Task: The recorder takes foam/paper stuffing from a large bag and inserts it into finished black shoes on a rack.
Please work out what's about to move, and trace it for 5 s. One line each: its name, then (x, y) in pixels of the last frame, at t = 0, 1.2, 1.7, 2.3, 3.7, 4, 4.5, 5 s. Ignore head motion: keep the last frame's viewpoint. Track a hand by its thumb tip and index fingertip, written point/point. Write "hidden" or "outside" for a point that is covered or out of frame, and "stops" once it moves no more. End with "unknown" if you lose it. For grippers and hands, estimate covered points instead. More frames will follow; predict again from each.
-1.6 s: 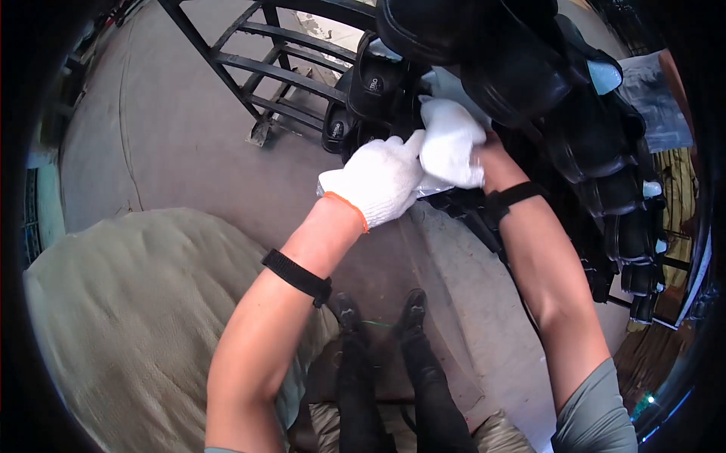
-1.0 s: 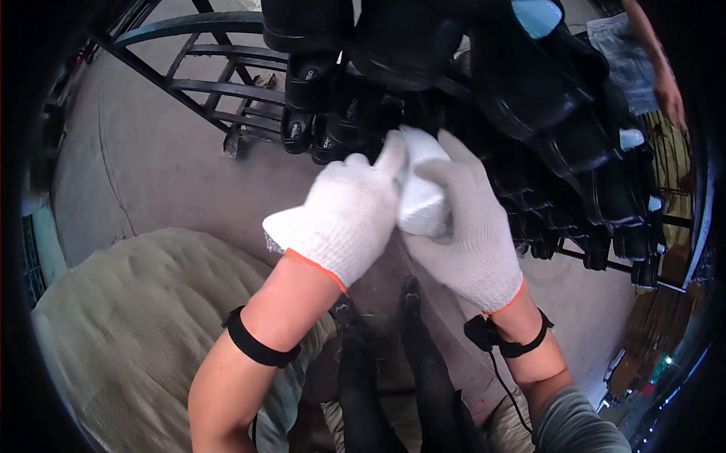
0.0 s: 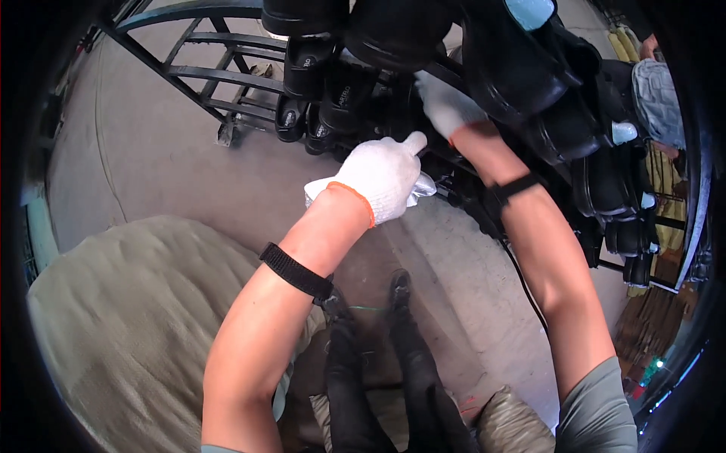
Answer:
white foam shoe insert: hidden (507, 140) (497, 157) (490, 149) hidden (497, 141) (497, 141) hidden
white foam shoe insert: (417, 187) hidden (447, 242) (435, 244) (581, 226) (548, 189) (504, 143) hidden
left hand: (406, 188)/(396, 173) (481, 200)/(490, 182) (471, 189)/(468, 182) (461, 197)/(470, 182) (557, 221)/(547, 204) (538, 214)/(533, 207) (533, 218)/(533, 200) (501, 221)/(502, 199)
right hand: (414, 93)/(407, 74) (517, 153)/(515, 139) (509, 171)/(504, 165) (499, 145)/(495, 139) (584, 236)/(584, 224) (556, 202)/(552, 178) (552, 185)/(557, 174) (501, 135)/(501, 116)

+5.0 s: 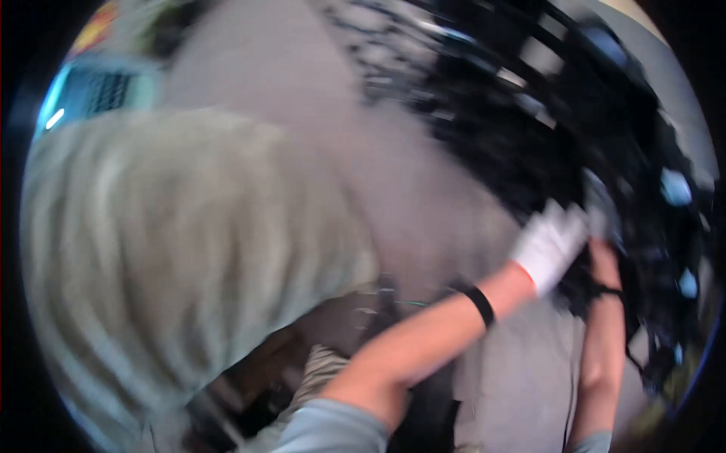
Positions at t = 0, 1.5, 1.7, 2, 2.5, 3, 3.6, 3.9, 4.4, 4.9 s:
white foam shoe insert: hidden hidden hidden hidden hidden outside outside outside hidden (584, 400)
small bunch of white foam inserts: hidden hidden (81, 353) (72, 297) hidden hidden hidden hidden hidden (553, 428)
right hand: (592, 180)/(597, 164) (56, 337)/(45, 313) (64, 332)/(53, 315) unknown

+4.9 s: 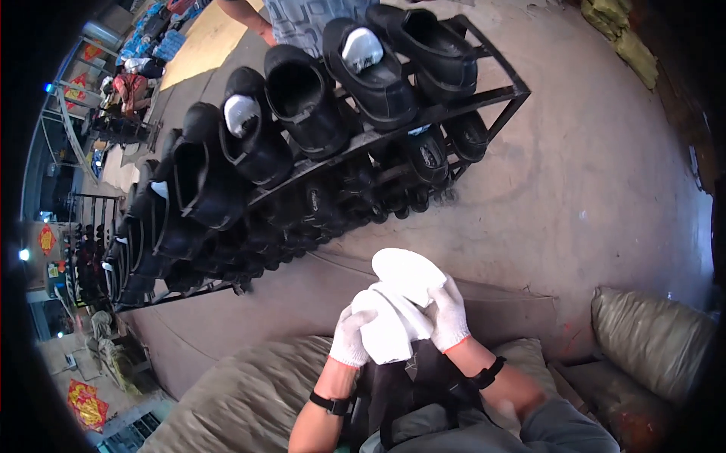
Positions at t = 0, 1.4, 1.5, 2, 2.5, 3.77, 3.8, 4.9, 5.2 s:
white foam shoe insert: (408, 274) (392, 173) (383, 175) (382, 177) (382, 177) (382, 177) (382, 177) hidden hidden
small bunch of white foam inserts: (388, 323) (380, 217) (367, 219) (383, 249) (412, 212) (347, 204) (345, 205) hidden hidden
white foam shoe insert: hidden hidden hidden (395, 238) (427, 185) (390, 190) (390, 190) hidden hidden
left hand: (371, 314)/(378, 297) (405, 214)/(403, 210) (401, 213)/(399, 210) (380, 246)/(384, 234) (412, 215)/(407, 211) (362, 216)/(356, 215) (361, 216)/(355, 216) outside outside
right hand: (430, 289)/(426, 273) (400, 174)/(396, 167) (395, 172)/(392, 166) (411, 214)/(407, 193) (436, 195)/(436, 187) (355, 203)/(348, 194) (351, 205)/(342, 199) outside outside

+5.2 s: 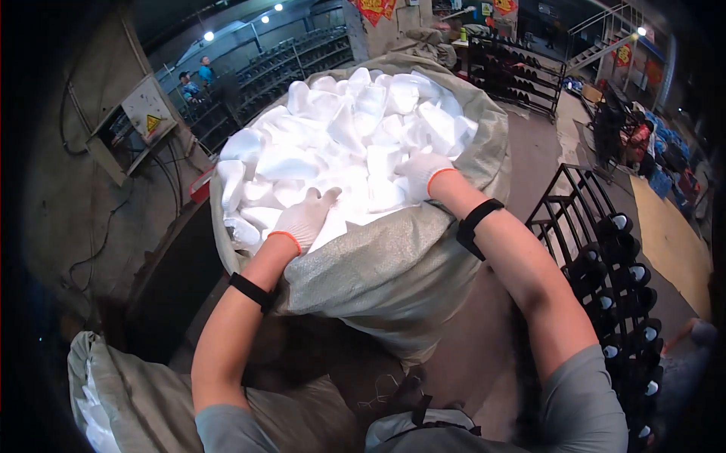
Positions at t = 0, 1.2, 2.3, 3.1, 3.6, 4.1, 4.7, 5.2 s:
bunch of white foam inserts: (338, 215) (338, 272) (334, 206) (474, 350) stops
handful of white foam inserts: hidden hidden hidden hidden hidden (389, 166) (449, 196) (476, 155)
stack of white foam inserts: hidden hidden hidden hidden hidden (429, 174) (469, 184) (432, 207)
left hand: (323, 218)/(331, 193) (315, 263)/(300, 221) (432, 158)/(442, 156) (386, 124)/(375, 103) (389, 171)/(365, 134) (388, 177)/(373, 142) (430, 209)/(426, 195) (438, 176)/(449, 188)
right hand: (408, 196)/(397, 173) (392, 208)/(425, 195) (533, 103)/(518, 81) (536, 261)/(538, 218) (426, 164)/(429, 138) (440, 200)/(445, 168) (466, 200)/(466, 194) (468, 172)/(470, 163)

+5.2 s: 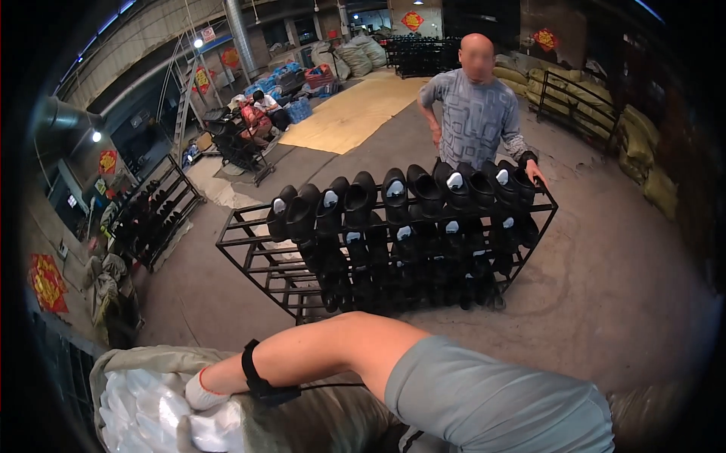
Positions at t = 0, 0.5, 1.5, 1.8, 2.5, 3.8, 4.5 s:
handful of white foam inserts: (152, 425) (90, 405) (380, 356) (386, 350) (425, 332) hidden hidden
stack of white foam inserts: (210, 428) outside (416, 359) (413, 348) (436, 325) (460, 305) (431, 298)
left hand: (179, 423)/(193, 411) (143, 430)/(112, 402) (393, 358)/(379, 355) (394, 355)/(384, 348) (427, 330)/(433, 324) (453, 313)/(453, 300) (433, 308)/(431, 307)
right hand: (180, 388)/(175, 377) (117, 366)/(122, 369) (401, 349)/(398, 349) (406, 336)/(404, 333) (440, 329)/(438, 321) (457, 308)/(458, 302) (436, 299)/(430, 296)

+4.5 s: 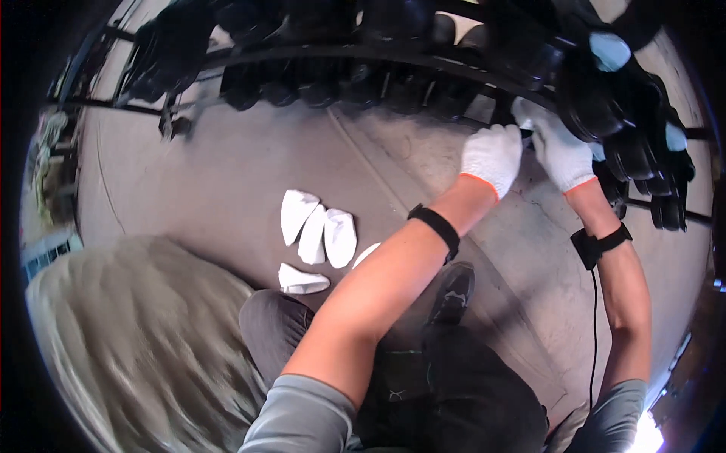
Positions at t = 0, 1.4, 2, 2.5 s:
handful of white foam inserts: hidden (422, 140) (400, 148) (298, 70)
left hand: (510, 145)/(503, 139) (401, 136)/(406, 122) (379, 148)/(380, 138) (323, 96)/(314, 88)
right hand: (536, 126)/(523, 106) (446, 66)/(450, 58) (408, 78)/(411, 64) (307, 65)/(306, 63)

